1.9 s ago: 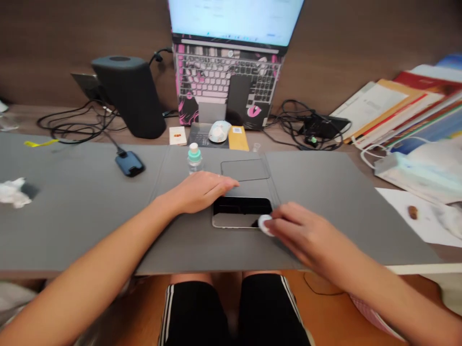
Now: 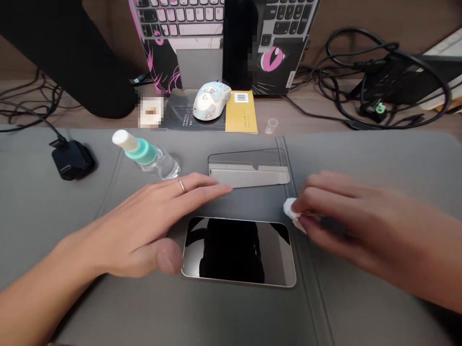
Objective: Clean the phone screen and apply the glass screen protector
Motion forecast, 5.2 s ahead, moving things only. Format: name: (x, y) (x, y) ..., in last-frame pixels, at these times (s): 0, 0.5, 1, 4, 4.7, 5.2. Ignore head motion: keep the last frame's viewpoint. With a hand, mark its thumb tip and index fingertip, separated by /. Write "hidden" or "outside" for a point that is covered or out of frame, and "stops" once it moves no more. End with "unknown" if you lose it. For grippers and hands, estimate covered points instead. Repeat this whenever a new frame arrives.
crumpled white tissue: (293, 210) (226, 251) (237, 241) (282, 222) (260, 205) (253, 216)
left hand: (164, 280)/(229, 187) (176, 266)/(233, 190) (177, 247)/(231, 186) (203, 212)/(217, 211) (206, 212)/(221, 194) (194, 213)/(211, 203)
right hand: (299, 213)/(303, 227) (245, 255)/(234, 272) (252, 252)/(248, 262) (316, 234)/(298, 249) (295, 213)/(267, 217) (266, 221)/(259, 226)

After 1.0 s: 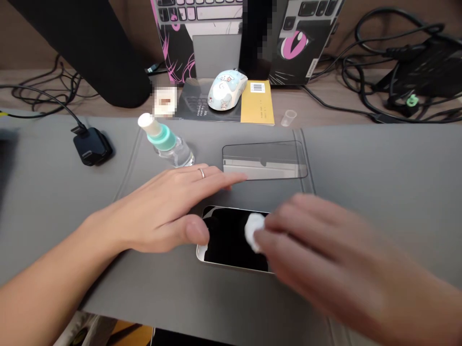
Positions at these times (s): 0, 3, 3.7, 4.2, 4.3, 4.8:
crumpled white tissue: (255, 232) (302, 215) (280, 197) (269, 209) (266, 206) (303, 192)
left hand: (209, 228)/(250, 177) (222, 201)/(233, 202) (227, 200)/(237, 185) (221, 198)/(228, 193) (224, 199)/(221, 200) unknown
right hand: (273, 242)/(266, 252) (342, 229)/(317, 244) (320, 206)/(286, 210) (285, 213)/(276, 218) (281, 212)/(271, 216) (209, 192)/(205, 209)

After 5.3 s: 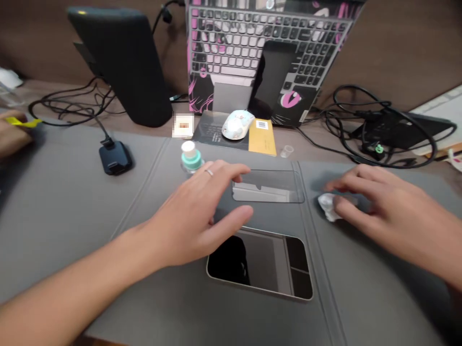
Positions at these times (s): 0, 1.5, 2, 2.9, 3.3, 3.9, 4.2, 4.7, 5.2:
crumpled white tissue: (329, 206) (296, 171) stops
glass screen protector: (268, 186) (283, 197) (289, 207) (287, 208) (286, 210) (278, 221) (288, 220) (288, 227) (281, 234)
left hand: (246, 207)/(246, 176) (245, 213)/(255, 148) (247, 226)/(265, 173) (247, 224)/(268, 202) (249, 225)/(265, 205) (249, 198)/(247, 225) (264, 242)/(265, 182) (270, 256)/(271, 189) (263, 270)/(257, 199)
right hand: (333, 193)/(326, 196) (360, 195)/(355, 148) (325, 239)/(311, 184) (327, 239)/(304, 205) (330, 236)/(300, 207) (325, 219)/(320, 239) (343, 215)/(336, 241) (318, 208)/(313, 235) (315, 248)/(309, 202)

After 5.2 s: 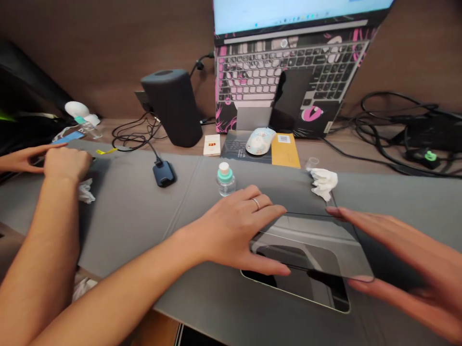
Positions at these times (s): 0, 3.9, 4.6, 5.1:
glass screen protector: (310, 246) (295, 270) (294, 269) (288, 271)
left hand: (294, 275)/(284, 211) (255, 272)/(268, 240) (249, 269)/(268, 238) (246, 281)/(263, 238)

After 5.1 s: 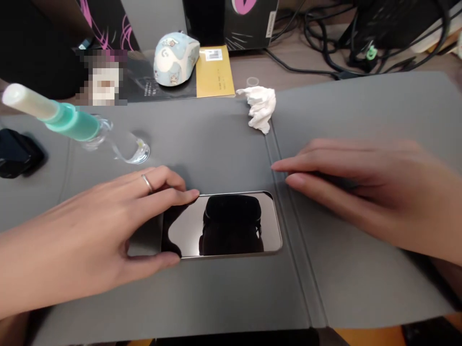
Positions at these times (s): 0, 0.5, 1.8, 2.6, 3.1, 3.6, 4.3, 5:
left hand: (173, 253)/(193, 196) (175, 257)/(194, 196) (175, 242)/(194, 203) (176, 247)/(186, 208) (177, 244)/(185, 208) (173, 244)/(194, 207) (170, 240)/(196, 199) (166, 231)/(195, 198)
right hand: (298, 172)/(282, 175) (296, 202)/(283, 212) unknown

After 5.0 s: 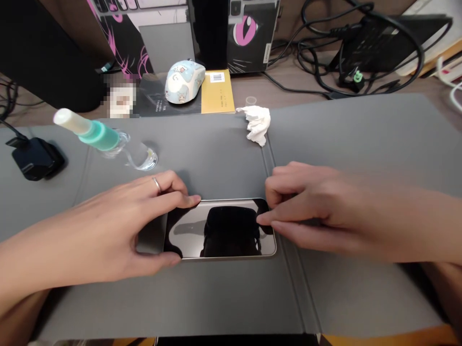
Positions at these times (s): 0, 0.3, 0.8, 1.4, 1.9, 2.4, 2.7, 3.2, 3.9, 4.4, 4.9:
crumpled white tissue: (257, 124) (257, 124) (257, 124) (249, 133) (272, 153) (253, 218) (248, 188) (257, 200) (256, 193) (242, 179) (242, 170)
left hand: (167, 234)/(195, 204) (169, 232)/(195, 204) (173, 243)/(196, 203) (179, 244)/(199, 202) (253, 251)/(252, 198) (252, 224)/(239, 192) (229, 224)/(215, 200) (230, 223)/(215, 206) (231, 224)/(215, 205) (229, 223)/(216, 204) (227, 223)/(217, 199)
right hand: (275, 227)/(302, 250) (277, 226)/(303, 246) (280, 225)/(307, 245) (252, 148)/(245, 145) (270, 161)/(267, 154) (267, 216)/(274, 228) (257, 195)/(266, 211) (259, 194)/(267, 208) (255, 187)/(273, 204) (250, 179)/(268, 195) (249, 169)/(262, 182)

